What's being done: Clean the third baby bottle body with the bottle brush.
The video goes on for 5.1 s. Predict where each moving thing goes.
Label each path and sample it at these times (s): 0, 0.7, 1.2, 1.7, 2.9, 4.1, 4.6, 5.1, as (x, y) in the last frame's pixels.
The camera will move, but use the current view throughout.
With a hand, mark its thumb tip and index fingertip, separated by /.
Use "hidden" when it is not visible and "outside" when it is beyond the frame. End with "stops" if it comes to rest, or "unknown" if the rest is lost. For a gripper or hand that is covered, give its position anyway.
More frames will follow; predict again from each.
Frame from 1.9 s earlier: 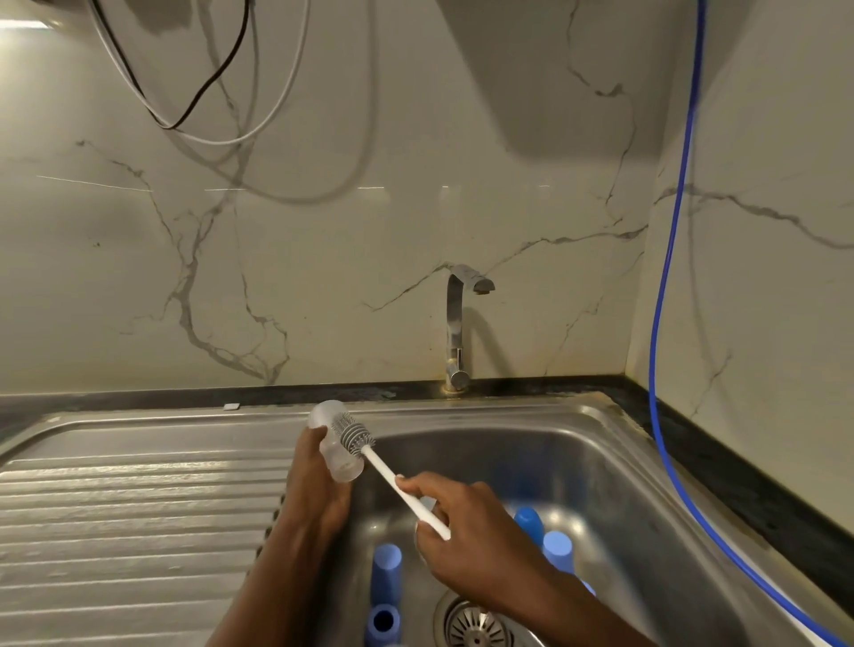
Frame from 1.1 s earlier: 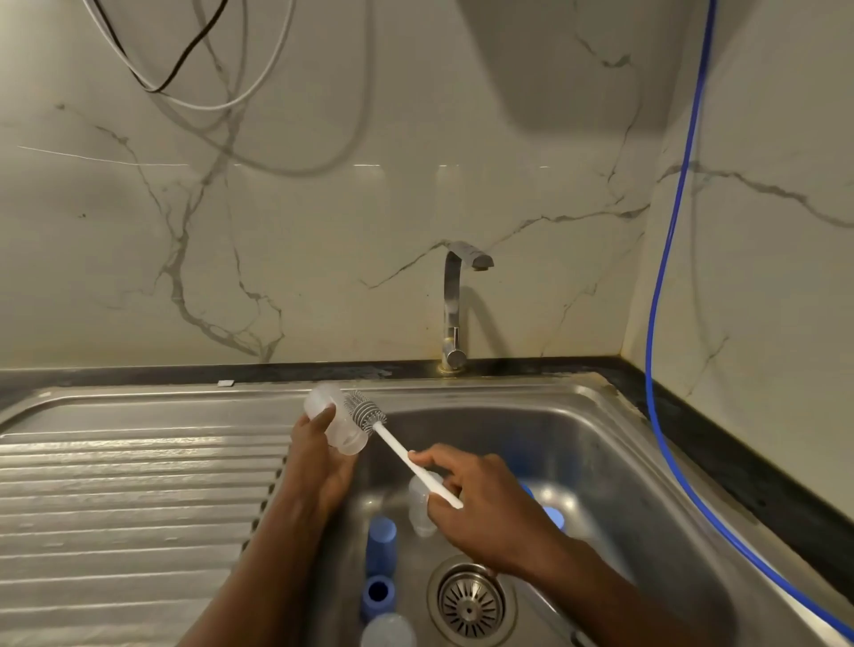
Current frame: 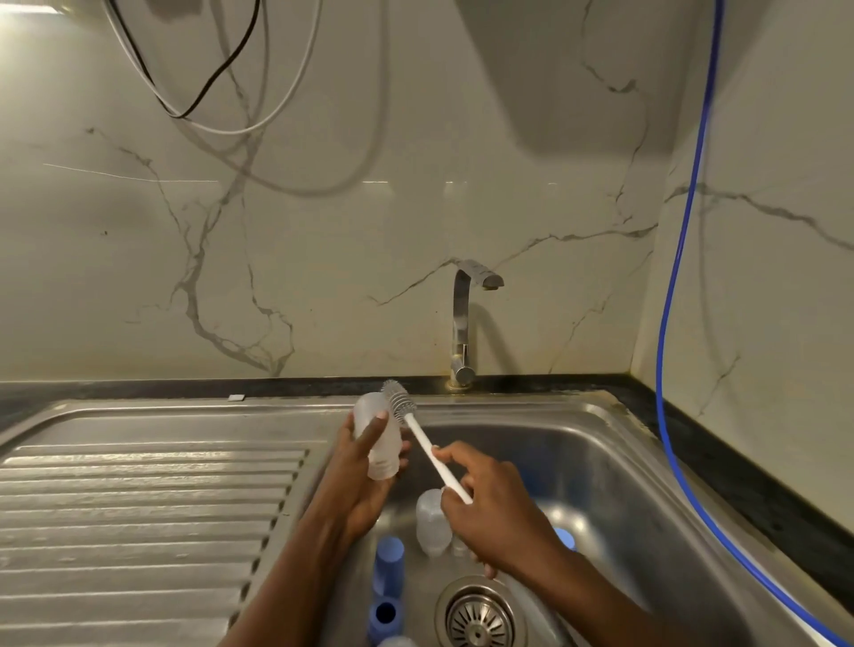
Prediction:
white and grey bottle brush: (454, 484) (437, 528) (462, 484) (452, 487) (443, 500) (468, 478) (432, 514) (452, 491)
clear baby bottle body: (378, 435) (328, 430) (392, 423) (384, 427) (361, 427) (391, 433) (362, 424) (375, 428)
left hand: (389, 420)/(376, 404) (327, 411)/(324, 409) (389, 419)/(392, 419) (381, 412)/(393, 418) (350, 420)/(360, 422) (398, 420)/(394, 423) (341, 410)/(355, 405) (381, 417)/(365, 408)
right hand: (450, 488)/(426, 455) (431, 536)/(409, 498) (451, 486)/(433, 450) (442, 492)/(424, 449) (439, 505)/(413, 467) (461, 481)/(443, 446) (422, 513)/(404, 471) (444, 496)/(426, 457)

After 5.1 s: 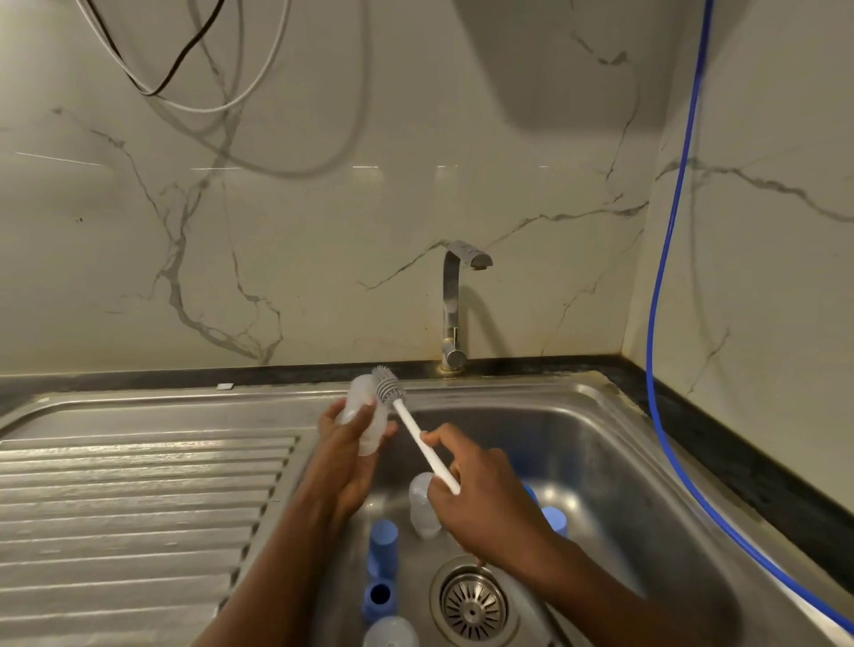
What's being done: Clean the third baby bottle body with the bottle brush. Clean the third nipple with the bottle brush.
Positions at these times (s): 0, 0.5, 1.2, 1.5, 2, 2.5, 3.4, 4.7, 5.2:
white and grey bottle brush: (443, 474) (447, 466) (446, 485) (459, 474) (451, 478) (436, 503) (452, 477) (557, 458) (553, 456)
clear baby bottle body: (366, 414) (388, 408) (356, 423) (385, 431) (390, 439) (367, 434) (385, 429) (616, 638) (622, 639)
left hand: (371, 402)/(356, 394) (378, 399)/(374, 384) (375, 454)/(354, 411) (386, 467)/(383, 413) (389, 474)/(382, 411) (371, 467)/(359, 412) (395, 463)/(382, 409) outside/(601, 585) outside/(607, 588)
right hand: (435, 478)/(417, 440) (436, 465)/(420, 432) (440, 488)/(418, 455) (453, 477)/(434, 446) (444, 480)/(423, 449) (428, 505)/(409, 475) (446, 482)/(430, 453) (564, 471)/(553, 457) (558, 467)/(549, 455)

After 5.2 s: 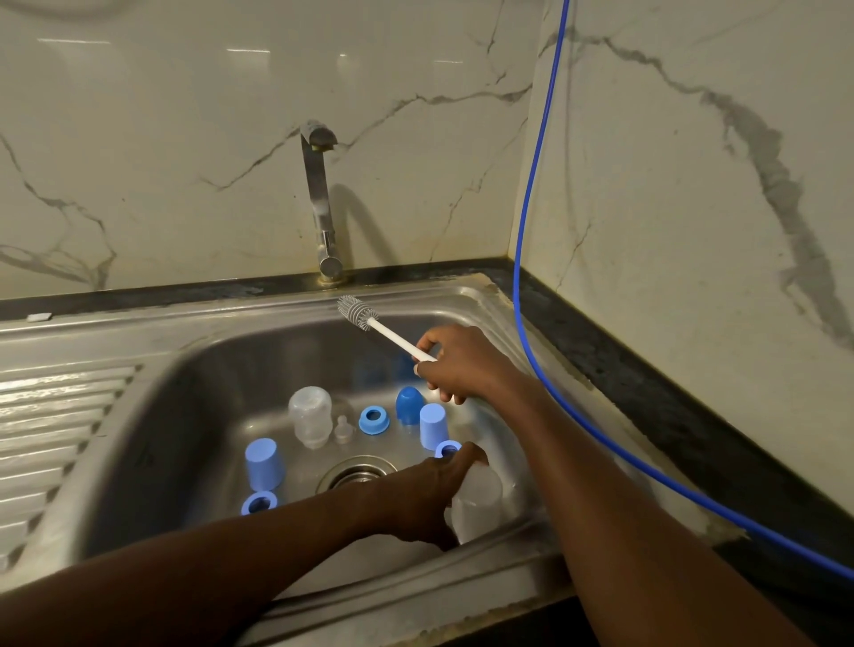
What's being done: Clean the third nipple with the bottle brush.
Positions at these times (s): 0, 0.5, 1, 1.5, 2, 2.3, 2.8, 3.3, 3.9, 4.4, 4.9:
white and grey bottle brush: (422, 355) (421, 357) (422, 358) (416, 359) (360, 367) (347, 377) (333, 381) (311, 387) (309, 384) (303, 394) (278, 394)
clear bottle nipple: hidden hidden hidden (407, 468) (201, 332) (215, 345) (218, 352) (193, 333) (185, 339) (179, 331) (171, 331)
left hand: (448, 534)/(471, 463) (444, 507)/(482, 448) (448, 484)/(453, 479) (416, 443)/(405, 443) (183, 328)/(191, 325) (204, 337)/(213, 330) (214, 345)/(226, 345) (188, 317)/(202, 317) (182, 321)/(193, 320) (174, 318)/(186, 315) (161, 315)/(179, 314)
right hand: (425, 365)/(419, 355) (426, 367)/(418, 358) (425, 367)/(417, 360) (415, 365)/(409, 357) (355, 380)/(334, 364) (342, 387)/(319, 370) (336, 387)/(318, 375) (304, 393)/(323, 378) (295, 385)/(321, 377) (283, 393)/(307, 398) (271, 393)/(287, 405)

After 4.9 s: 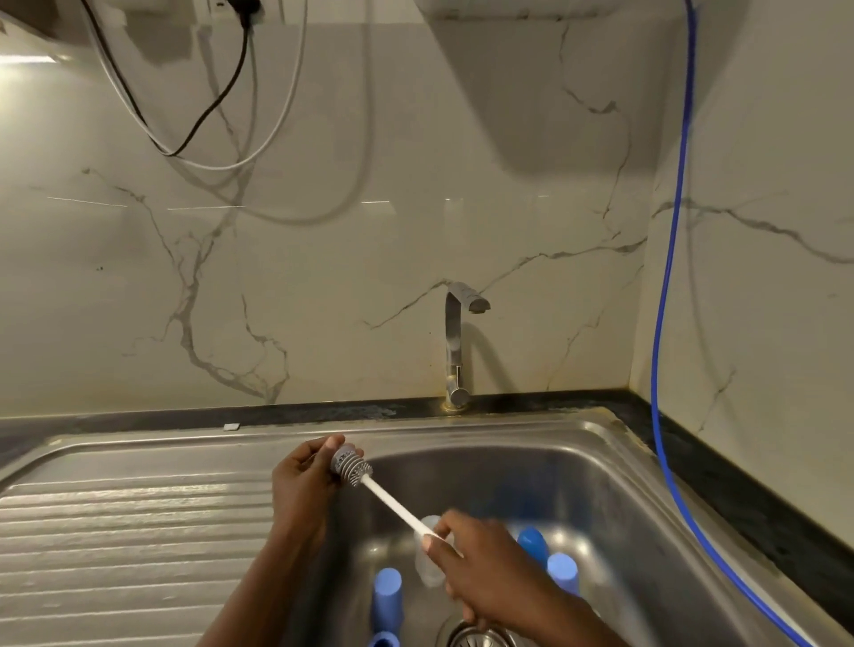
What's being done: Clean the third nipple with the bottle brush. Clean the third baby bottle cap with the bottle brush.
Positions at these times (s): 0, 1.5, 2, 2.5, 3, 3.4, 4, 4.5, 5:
white and grey bottle brush: (427, 534) (433, 541) (437, 549) (477, 528) (555, 494) (542, 498) (537, 498) (539, 498) (530, 483)
clear bottle nipple: (338, 456) (336, 455) (325, 448) (282, 452) (480, 535) outside hidden hidden hidden
blue bottle cap ring: (587, 631) (587, 631) (587, 631) (587, 631) (587, 631) (587, 631) (587, 631) (591, 636) (495, 564)
left hand: (333, 441)/(345, 441) (329, 436)/(342, 432) (319, 428)/(331, 422) (273, 441)/(284, 430) (482, 526)/(484, 512) (582, 640)/(588, 626) outside/(608, 631) (587, 633)/(599, 602) (495, 575)/(489, 547)
right hand: (423, 533)/(433, 546) (414, 534)/(431, 553) (424, 521)/(417, 554) (461, 504)/(453, 532) (558, 498)/(561, 519) (546, 500)/(550, 523) (540, 497)/(547, 519) (536, 494)/(543, 516) (529, 484)/(533, 496)

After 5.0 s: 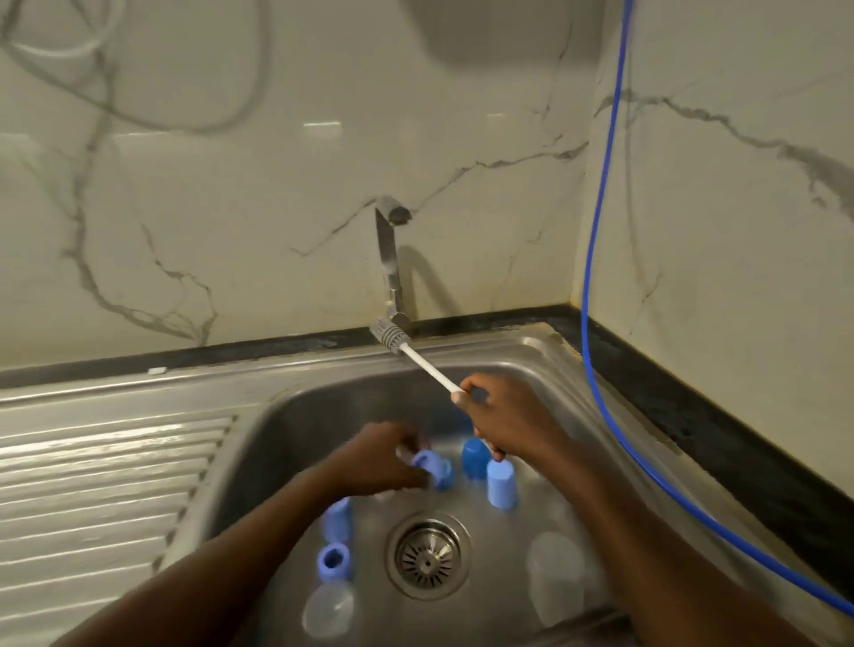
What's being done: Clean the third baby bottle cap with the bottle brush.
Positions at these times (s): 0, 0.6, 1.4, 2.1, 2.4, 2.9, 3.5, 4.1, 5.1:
white and grey bottle brush: (456, 391) (404, 428) (388, 422) (384, 432) (361, 449) (360, 443) (360, 443) (356, 444) (373, 433)
blue bottle cap ring: (430, 468) (307, 392) (310, 379) (307, 381) (281, 370) (300, 383) (301, 381) (298, 389) (309, 377)
left hand: (426, 477)/(422, 454) (292, 391)/(297, 376) (282, 384)/(294, 385) (280, 386)/(294, 382) (250, 369)/(292, 365) (267, 367)/(300, 374) (277, 379)/(300, 376) (273, 366)/(309, 378) (282, 383)/(299, 380)
right hand: (456, 392)/(460, 403) (404, 428)/(400, 428) (386, 423)/(369, 413) (376, 428)/(365, 418) (352, 436)/(336, 435) (364, 438)/(349, 440) (361, 437)/(347, 442) (360, 439)/(348, 447) (373, 427)/(373, 431)

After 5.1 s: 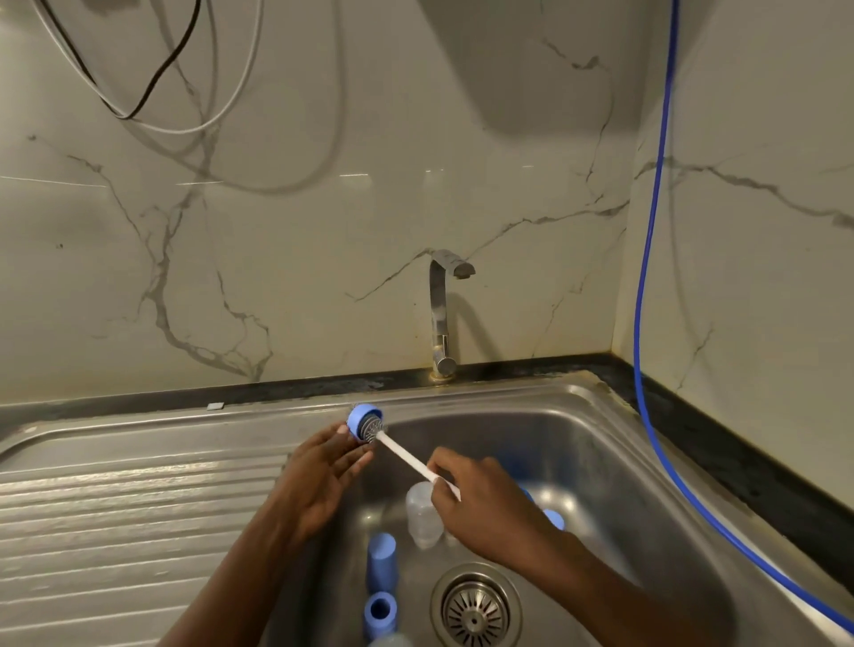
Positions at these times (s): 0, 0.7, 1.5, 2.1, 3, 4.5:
white and grey bottle brush: (440, 483) (440, 491) (438, 505) (435, 502) (436, 482) (424, 485)
blue bottle cap ring: (364, 422) (367, 438) (360, 436) (336, 412) (342, 429) (347, 430)
left hand: (346, 427)/(360, 425) (350, 417)/(372, 434) (344, 435)/(368, 425) (320, 408)/(349, 410) (353, 420)/(358, 414) (345, 416)/(360, 408)
right hand: (441, 477)/(440, 480) (436, 489)/(434, 488) (430, 494)/(411, 496) (427, 489)/(402, 494) (430, 474)/(425, 489) (420, 485)/(426, 499)

